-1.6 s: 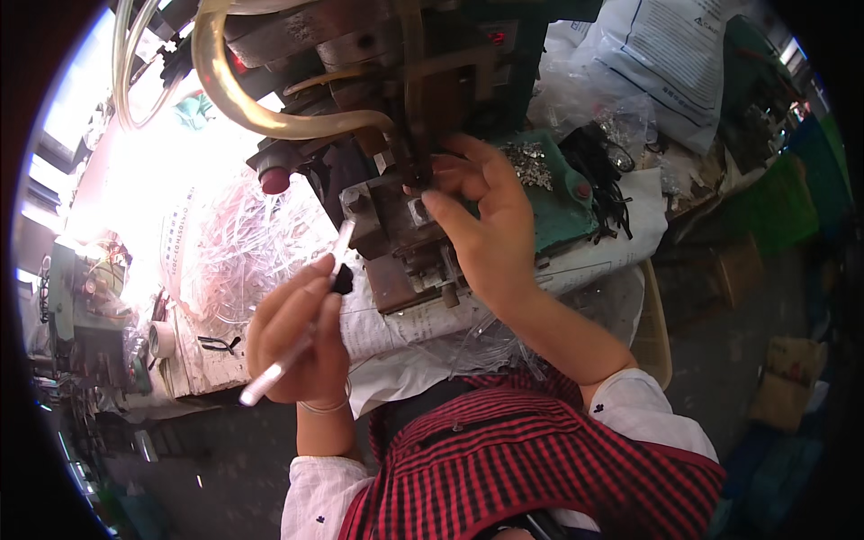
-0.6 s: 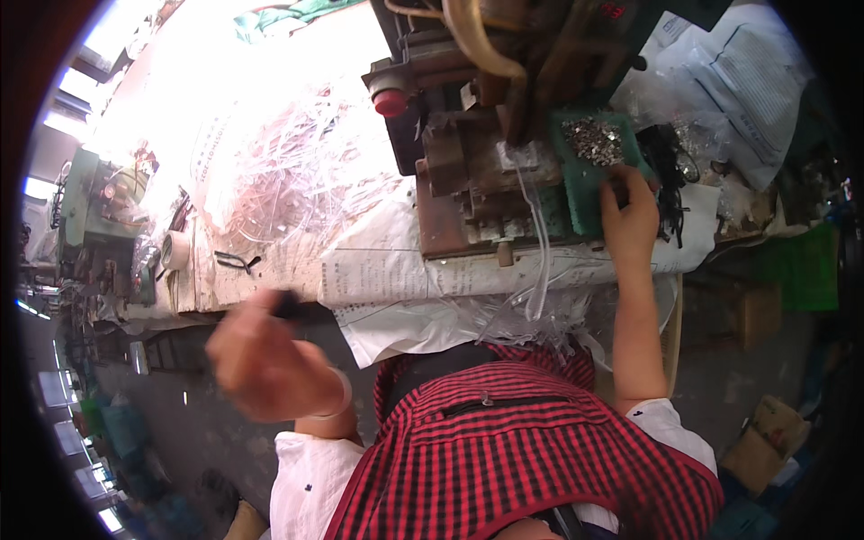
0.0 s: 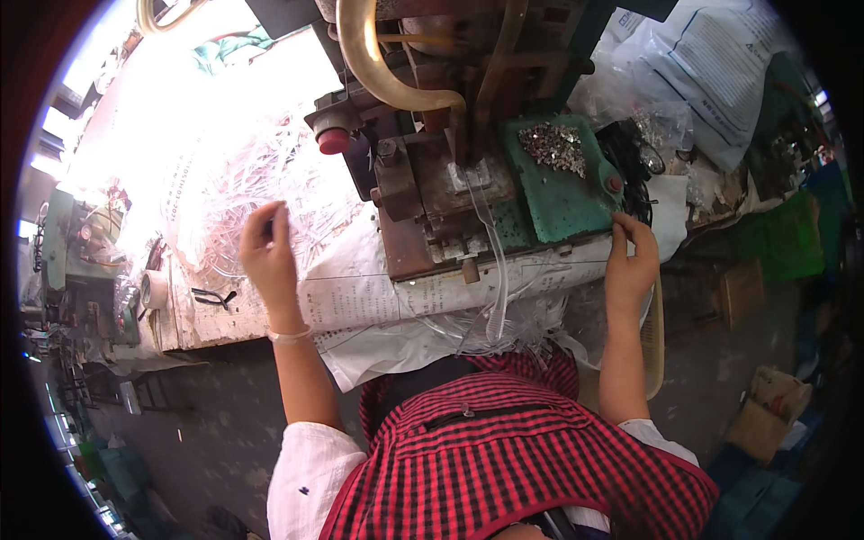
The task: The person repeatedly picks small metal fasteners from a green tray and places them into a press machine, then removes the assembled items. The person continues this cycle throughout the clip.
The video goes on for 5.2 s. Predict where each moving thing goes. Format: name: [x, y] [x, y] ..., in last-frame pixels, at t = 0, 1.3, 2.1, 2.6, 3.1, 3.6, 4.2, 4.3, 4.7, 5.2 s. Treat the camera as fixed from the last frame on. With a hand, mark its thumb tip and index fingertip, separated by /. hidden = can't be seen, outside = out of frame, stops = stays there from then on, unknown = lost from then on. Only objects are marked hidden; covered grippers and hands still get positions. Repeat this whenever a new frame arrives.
clear plastic strip: hidden hidden hidden hidden [279, 245] [490, 252] stops
small black tool: [269, 231] hidden hidden [277, 215] [334, 208] [321, 243] [308, 281] [305, 289] [281, 248] [262, 212]
left hand: [285, 212]/[283, 210] [494, 237]/[492, 234] [298, 209]/[297, 207] [269, 186]/[271, 180] [323, 205]/[315, 195] [501, 235]/[498, 230] [418, 284]/[416, 272] [290, 285]/[286, 277] [312, 201]/[310, 195] [277, 191]/[279, 181]
right hand: [618, 226]/[617, 216] [561, 182]/[564, 172] [552, 162]/[554, 153] [578, 191]/[580, 179] [476, 159]/[500, 120] [588, 156]/[597, 126] [562, 194]/[567, 190] [581, 196]/[583, 191] [567, 185]/[569, 174] [547, 184]/[547, 171]

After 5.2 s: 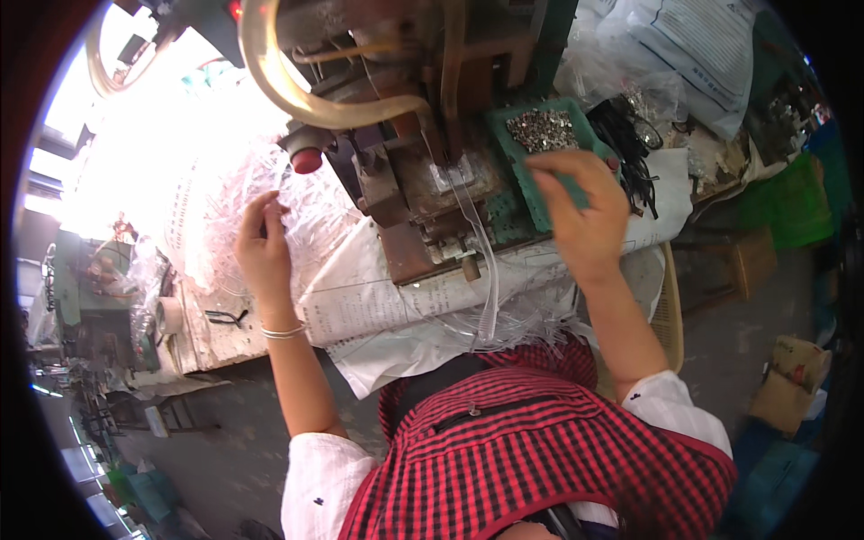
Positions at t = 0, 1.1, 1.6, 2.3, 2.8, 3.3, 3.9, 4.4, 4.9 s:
clear plastic strip: hidden [463, 236] [487, 246] [487, 244] [487, 244] [487, 244] hidden hidden hidden
clear plastic strip: hidden hidden hidden hidden hidden hidden [469, 251] [479, 256] [487, 246]
small black tool: [265, 229] hidden hidden hidden hidden [306, 227] hidden hidden hidden
left hand: [277, 208]/[278, 197] [501, 257]/[484, 244] [515, 255]/[497, 240] [397, 380]/[404, 366] [324, 203]/[329, 191] [283, 208]/[291, 207] [460, 229]/[460, 220] [482, 234]/[485, 219] [262, 229]/[259, 220]
right hand: [541, 174]/[540, 161] [614, 146]/[626, 119] [564, 184]/[567, 173] [552, 161]/[549, 153] [560, 169]/[554, 161] [472, 149]/[483, 121] [492, 176]/[497, 106] [566, 189]/[569, 180] [566, 159]/[564, 145]

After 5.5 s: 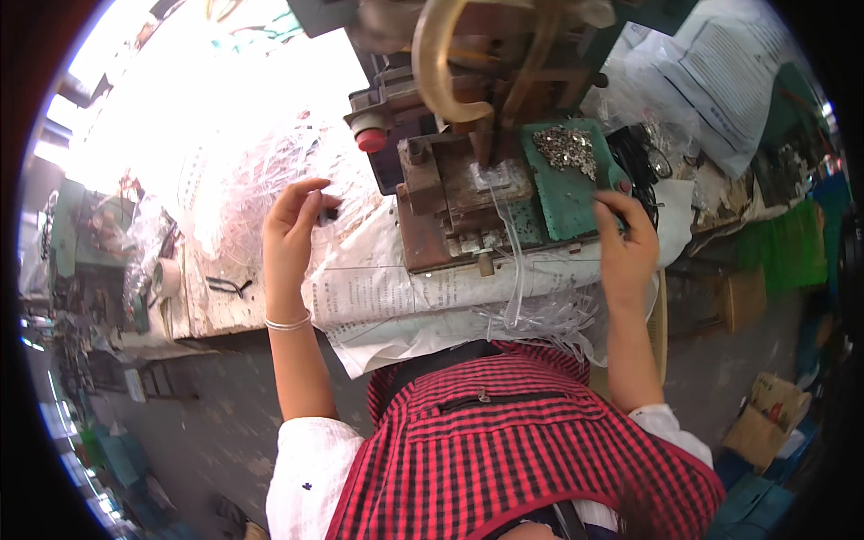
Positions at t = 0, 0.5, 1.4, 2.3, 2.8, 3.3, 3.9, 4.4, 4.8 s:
clear plastic strip: hidden hidden hidden hidden [327, 193] [423, 284] [516, 251] stops
small black tool: [329, 213] [340, 208] hidden hidden [350, 210] hidden hidden [303, 258] [319, 231]
small metal fastener: [594, 194] [506, 148] hidden hidden hidden hidden hidden hidden hidden
small metal fastener: hidden hidden hidden [616, 210] [504, 147] hidden hidden hidden hidden
left hand: [323, 196]/[327, 184] [308, 176]/[325, 163] [518, 238]/[519, 226] [301, 233]/[292, 239] [342, 188]/[343, 189] [456, 262]/[437, 246] [520, 248]/[518, 236] [293, 241]/[295, 235] [350, 204]/[342, 202]
right hand: [600, 208]/[602, 199] [503, 162]/[523, 135] [574, 199]/[577, 187] [620, 218]/[622, 209] [505, 158]/[518, 134] [500, 178]/[515, 119] [596, 183]/[589, 156] [585, 205]/[591, 199] [588, 180]/[589, 176]

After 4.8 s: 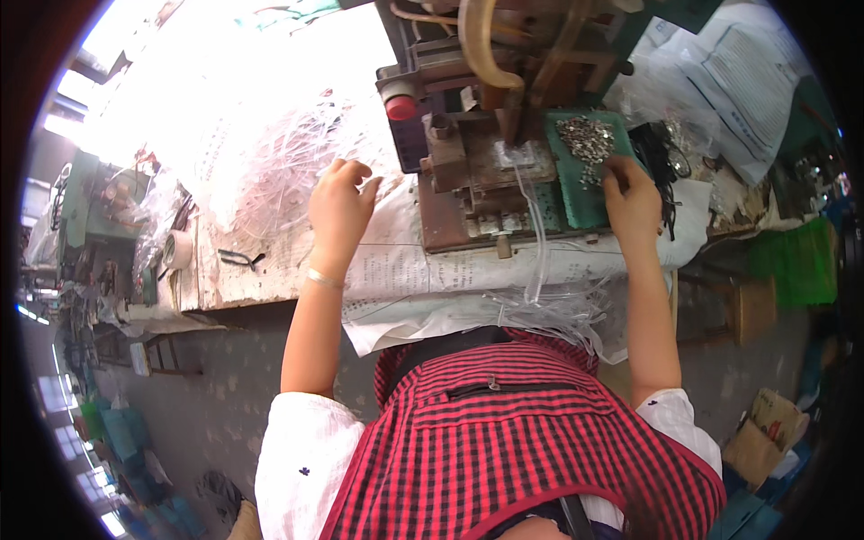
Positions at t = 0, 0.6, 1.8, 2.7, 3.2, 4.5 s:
clear plastic strip: hidden hidden hidden hidden [333, 186] [555, 232]
small black tool: [336, 207] [367, 165] hidden [310, 249] [381, 182] hidden
small metal fastener: hidden hidden hidden [635, 196] [531, 131] hidden
left hand: [369, 183]/[362, 180] [340, 148]/[354, 146] [521, 241]/[532, 218] [303, 225]/[299, 227] [372, 170]/[367, 166] [260, 216]/[257, 211]
right hand: [608, 174]/[609, 169] [532, 138]/[534, 122] [616, 170]/[623, 165] [638, 205]/[641, 195] [526, 148]/[545, 117] [607, 173]/[606, 164]

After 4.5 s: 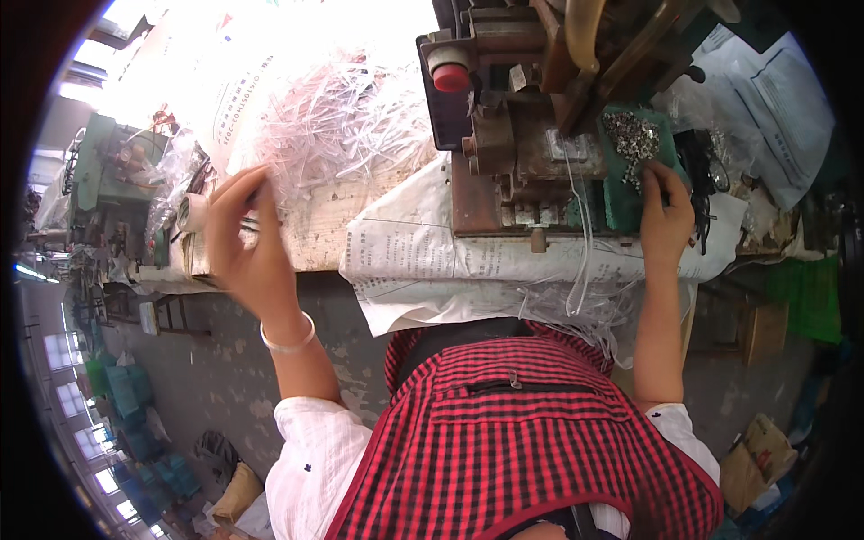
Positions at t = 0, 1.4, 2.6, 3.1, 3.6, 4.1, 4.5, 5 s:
clear plastic strip: hidden [521, 215] [573, 229] [573, 229] [573, 229] hidden hidden hidden
clear plastic strip: hidden hidden hidden hidden [322, 151] [574, 224] stops
small metal fastener: hidden hidden hidden [631, 161] [576, 109] hidden hidden hidden
left hand: [274, 190]/[270, 185] [512, 222]/[531, 206] [347, 171]/[337, 168] [329, 168]/[328, 164] [358, 130]/[363, 126] [570, 205]/[580, 202] [562, 227]/[573, 209] [329, 201]/[331, 195]
right hand: [647, 173]/[647, 162] [574, 155]/[593, 97] [621, 157]/[623, 147] [641, 182]/[641, 167] [566, 134]/[588, 105] [662, 166]/[674, 146] [629, 190]/[635, 186] [638, 167]/[641, 159]

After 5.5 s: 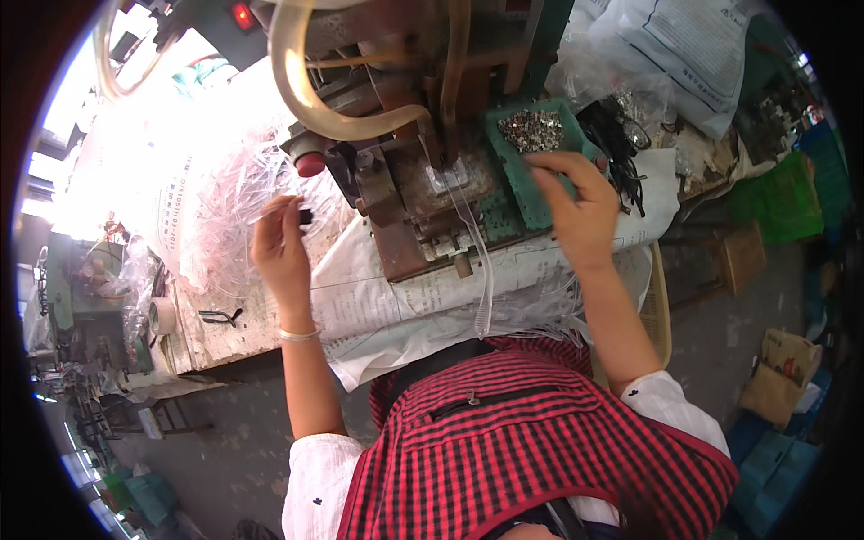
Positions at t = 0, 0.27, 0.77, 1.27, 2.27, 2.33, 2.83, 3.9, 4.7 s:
clear plastic strip: hidden [292, 227] [415, 267] [478, 249] [474, 251] [474, 251] [474, 251] hidden hidden
clear plastic strip: hidden hidden hidden hidden hidden hidden [277, 236] [485, 247] [485, 247]
small black tool: [305, 216] [325, 229] hidden hidden [253, 269] [274, 267] [317, 227] hidden [287, 237]
small metal fastener: [524, 161] [457, 142] hidden hidden hidden hidden hidden hidden hidden
small metal fastener: hidden hidden hidden hidden [596, 186] [578, 178] [459, 143] hidden hidden
left hand: [288, 211]/[288, 201] [308, 215]/[309, 215] [449, 252]/[432, 243] [488, 239]/[479, 234] [267, 256]/[263, 257] [263, 248]/[262, 248] [297, 218]/[296, 212] [454, 278]/[449, 253] [276, 209]/[278, 207]
right hand: [537, 174]/[535, 157] [458, 159]/[470, 128] [461, 196]/[466, 116] [547, 177]/[551, 170] [606, 198]/[607, 186] [591, 193]/[590, 180] [461, 159]/[476, 126] [551, 185]/[555, 179] [587, 194]/[585, 182]

